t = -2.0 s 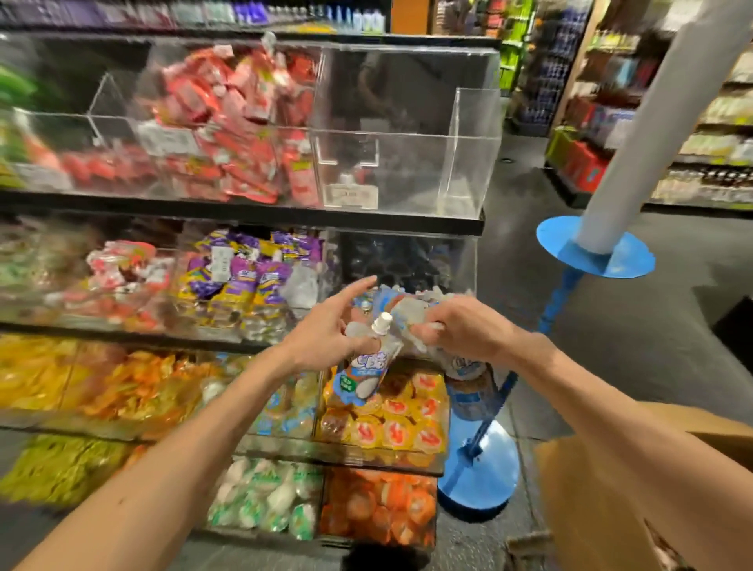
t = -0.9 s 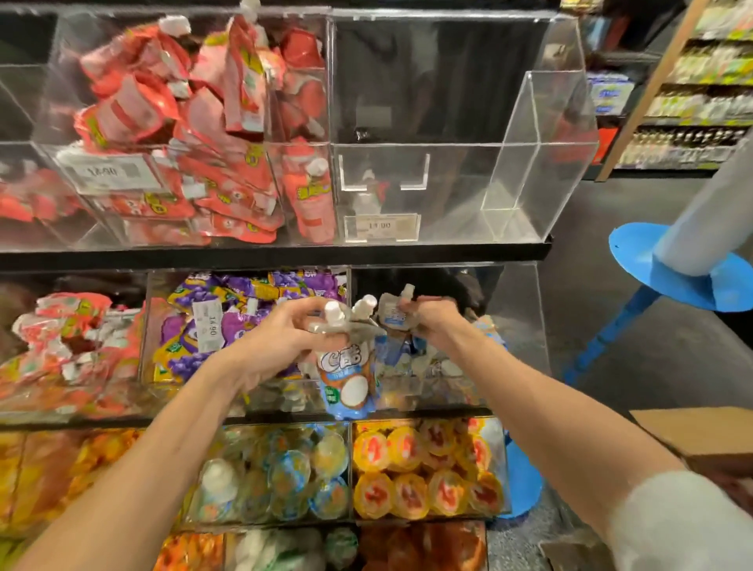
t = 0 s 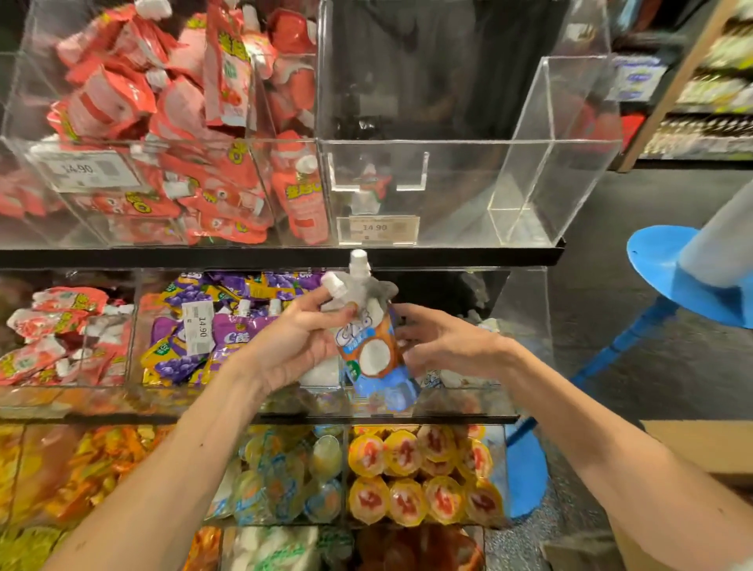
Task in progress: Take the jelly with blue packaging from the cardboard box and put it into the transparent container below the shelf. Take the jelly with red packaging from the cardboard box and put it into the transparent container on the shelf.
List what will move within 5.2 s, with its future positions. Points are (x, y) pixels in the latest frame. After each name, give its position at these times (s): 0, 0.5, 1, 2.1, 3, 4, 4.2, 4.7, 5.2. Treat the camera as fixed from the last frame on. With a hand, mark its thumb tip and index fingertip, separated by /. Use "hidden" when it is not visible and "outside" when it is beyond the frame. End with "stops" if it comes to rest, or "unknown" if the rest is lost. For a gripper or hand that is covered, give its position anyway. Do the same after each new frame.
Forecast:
blue jelly pouch: (367, 341) (404, 347) (367, 352) (404, 351) (433, 332) (455, 330) hidden hidden hidden
blue jelly pouch: (395, 389) (449, 387) (418, 334) (455, 334) (465, 348) hidden hidden hidden hidden
left hand: (354, 317)/(366, 296) (393, 327)/(402, 309) (354, 330)/(355, 315) (398, 325)/(404, 325) (436, 302)/(438, 315) (463, 339)/(467, 320) (479, 338)/(485, 330) outside outside
right hand: (401, 362)/(377, 319) (435, 359)/(421, 337) (408, 323)/(421, 322) (462, 318)/(464, 326) (448, 303)/(446, 315) (466, 337)/(471, 322) (510, 355)/(502, 354) outside outside

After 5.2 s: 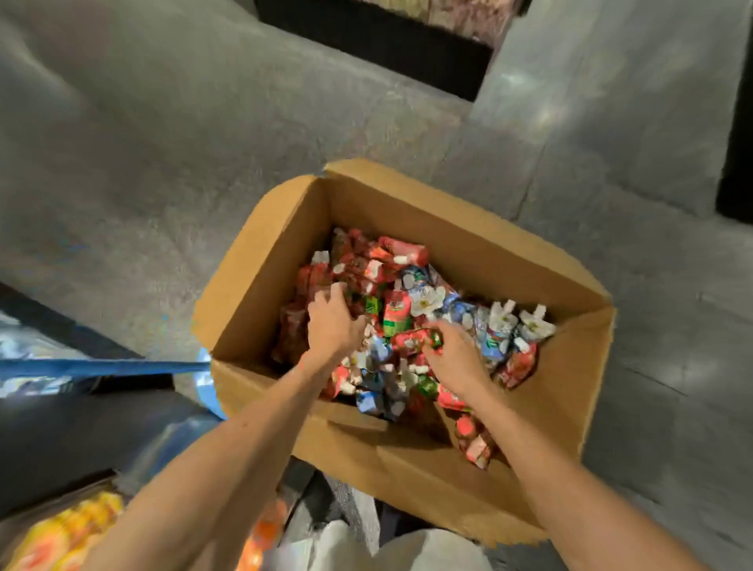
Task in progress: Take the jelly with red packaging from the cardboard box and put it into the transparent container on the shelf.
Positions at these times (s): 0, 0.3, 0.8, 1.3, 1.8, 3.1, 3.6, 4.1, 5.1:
red jelly pouch: hidden hidden (340, 252) (355, 262) (149, 423) hidden hidden hidden hidden
red jelly pouch: hidden hidden hidden (384, 284) (231, 361) hidden hidden hidden hidden
left hand: (363, 318)/(341, 290) (361, 287)/(338, 249) (338, 259)/(337, 243) (352, 274)/(342, 245) (94, 390)/(130, 379) unknown
right hand: (424, 345)/(428, 325) (385, 288)/(379, 249) (375, 277)/(370, 273) (383, 299)/(386, 280) (209, 394)/(201, 369) unknown

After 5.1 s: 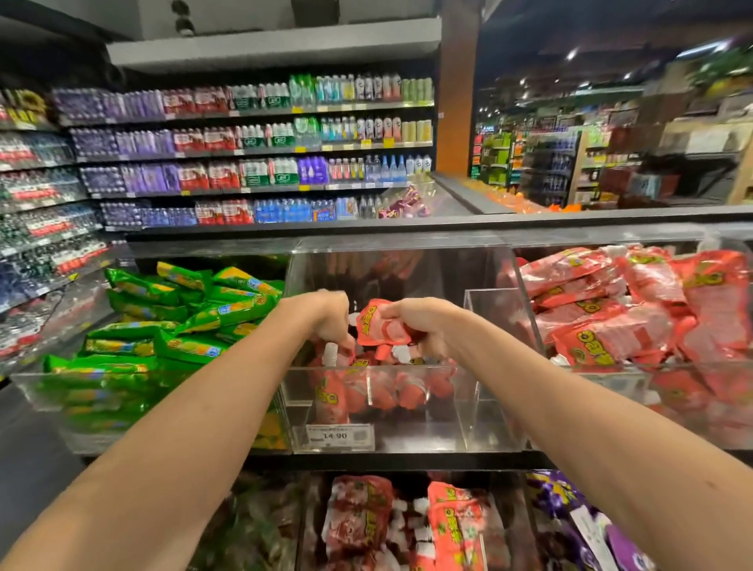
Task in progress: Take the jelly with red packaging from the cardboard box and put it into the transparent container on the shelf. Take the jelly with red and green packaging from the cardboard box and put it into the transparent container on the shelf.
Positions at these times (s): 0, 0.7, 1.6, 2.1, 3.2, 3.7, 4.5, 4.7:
red jelly pouch: (339, 348) (355, 308) (365, 366) hidden hidden hidden hidden hidden
red jelly pouch: (381, 326) (396, 325) (396, 357) hidden hidden hidden hidden hidden
left hand: (354, 344)/(336, 338) (386, 311)/(379, 300) (370, 375)/(384, 350) (372, 317)/(378, 315) unknown
right hand: (380, 315)/(383, 328) (408, 339)/(395, 343) (394, 340)/(400, 352) (387, 333)/(385, 331) unknown

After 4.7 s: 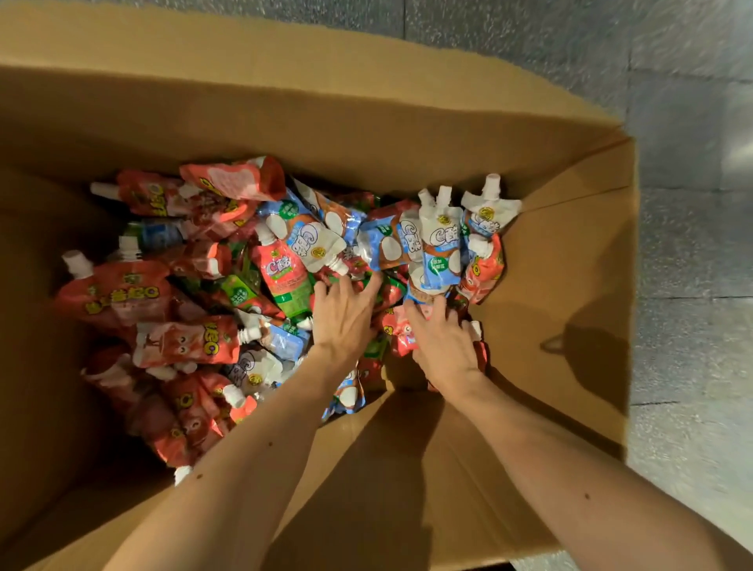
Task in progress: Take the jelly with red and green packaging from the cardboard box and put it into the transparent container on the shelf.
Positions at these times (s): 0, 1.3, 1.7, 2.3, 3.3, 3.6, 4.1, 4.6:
red jelly pouch: hidden (391, 343) (356, 355) (319, 294) hidden hidden hidden hidden
red jelly pouch with cartoon face: hidden hidden (205, 429) (113, 550) hidden hidden hidden hidden
red and green jelly pouch: hidden (354, 408) (327, 421) (283, 390) hidden hidden hidden hidden
red and green jelly pouch: hidden (100, 479) (91, 414) outside hidden hidden hidden hidden
left hand: (372, 326)/(370, 271) (172, 407)/(160, 402) (185, 426)/(201, 412) (53, 526)/(67, 496) unknown
right hand: (428, 352)/(414, 305) (358, 412)/(373, 383) (303, 433)/(359, 355) (236, 430)/(339, 301) unknown

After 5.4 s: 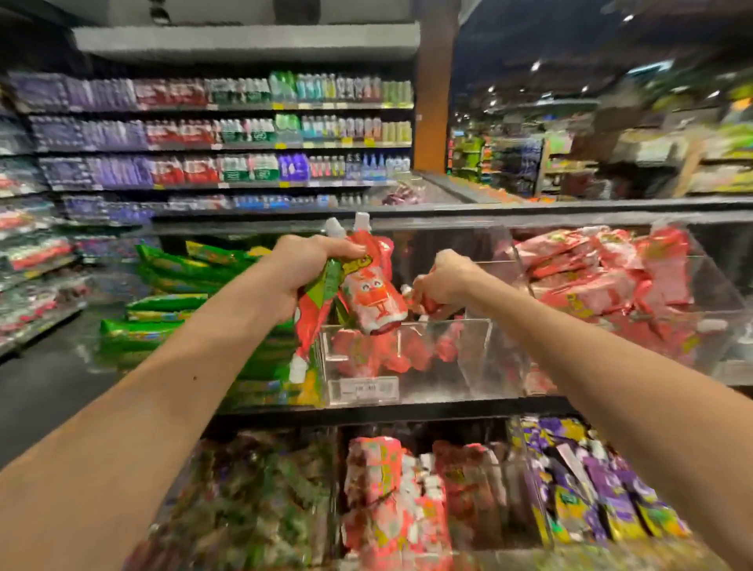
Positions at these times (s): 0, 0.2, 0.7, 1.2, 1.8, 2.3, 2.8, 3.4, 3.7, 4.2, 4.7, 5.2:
red jelly pouch: (426, 301) (436, 310) (438, 329) hidden hidden hidden hidden hidden hidden hidden hidden hidden
red jelly pouch with cartoon face: (371, 288) (374, 289) (384, 285) (409, 268) (412, 271) (416, 288) (442, 299) hidden hidden hidden hidden hidden
red and green jelly pouch: (376, 250) (379, 251) (389, 248) (410, 237) (461, 259) (459, 263) (487, 255) (494, 269) (460, 273) (540, 294) outside outside
red and green jelly pouch: (315, 308) (320, 307) (333, 299) (358, 289) (363, 288) (381, 300) (399, 300) (417, 296) (400, 259) (486, 275) (697, 528) outside
left hand: (369, 258)/(365, 262) (373, 259)/(369, 265) (385, 256)/(375, 261) (401, 240)/(397, 255) (405, 243)/(403, 246) (427, 270)/(427, 284) (433, 291)/(430, 307) (447, 272)/(446, 280) (416, 193)/(410, 220) (493, 267)/(459, 270) (713, 469)/(672, 455) outside
right hand: (414, 281)/(425, 290) (428, 289)/(439, 289) (431, 331)/(441, 336) (423, 261)/(403, 267) (460, 243)/(444, 254) (456, 252)/(446, 265) (485, 239)/(483, 250) (494, 253)/(487, 264) (463, 256)/(451, 262) (545, 275)/(535, 269) outside/(736, 469) outside

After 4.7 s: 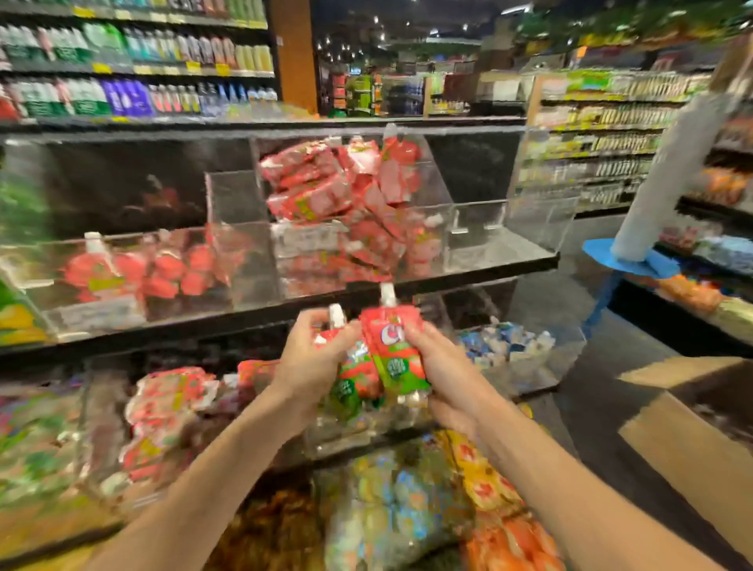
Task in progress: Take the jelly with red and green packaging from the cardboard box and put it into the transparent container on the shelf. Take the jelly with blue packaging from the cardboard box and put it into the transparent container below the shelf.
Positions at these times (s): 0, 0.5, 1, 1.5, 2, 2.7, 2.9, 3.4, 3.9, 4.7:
red and green jelly pouch: (395, 348) (569, 267) (560, 120) (507, 190) (478, 218) (469, 235) (468, 235) (536, 212) hidden hidden
red and green jelly pouch: (351, 371) (516, 276) (529, 131) (460, 209) (447, 241) (447, 243) (447, 242) hidden hidden hidden
left hand: (365, 324)/(345, 321) (554, 307)/(489, 240) (557, 155)/(523, 117) (481, 213)/(461, 205) (467, 239)/(444, 236) (465, 246)/(457, 227) (455, 242)/(455, 223) (532, 170)/(535, 170) outside outside
right hand: (397, 326)/(382, 322) (546, 270)/(541, 260) (561, 89)/(531, 108) (503, 182)/(497, 185) (480, 206)/(474, 208) (474, 232)/(458, 232) (472, 234)/(457, 231) (543, 196)/(536, 199) outside outside

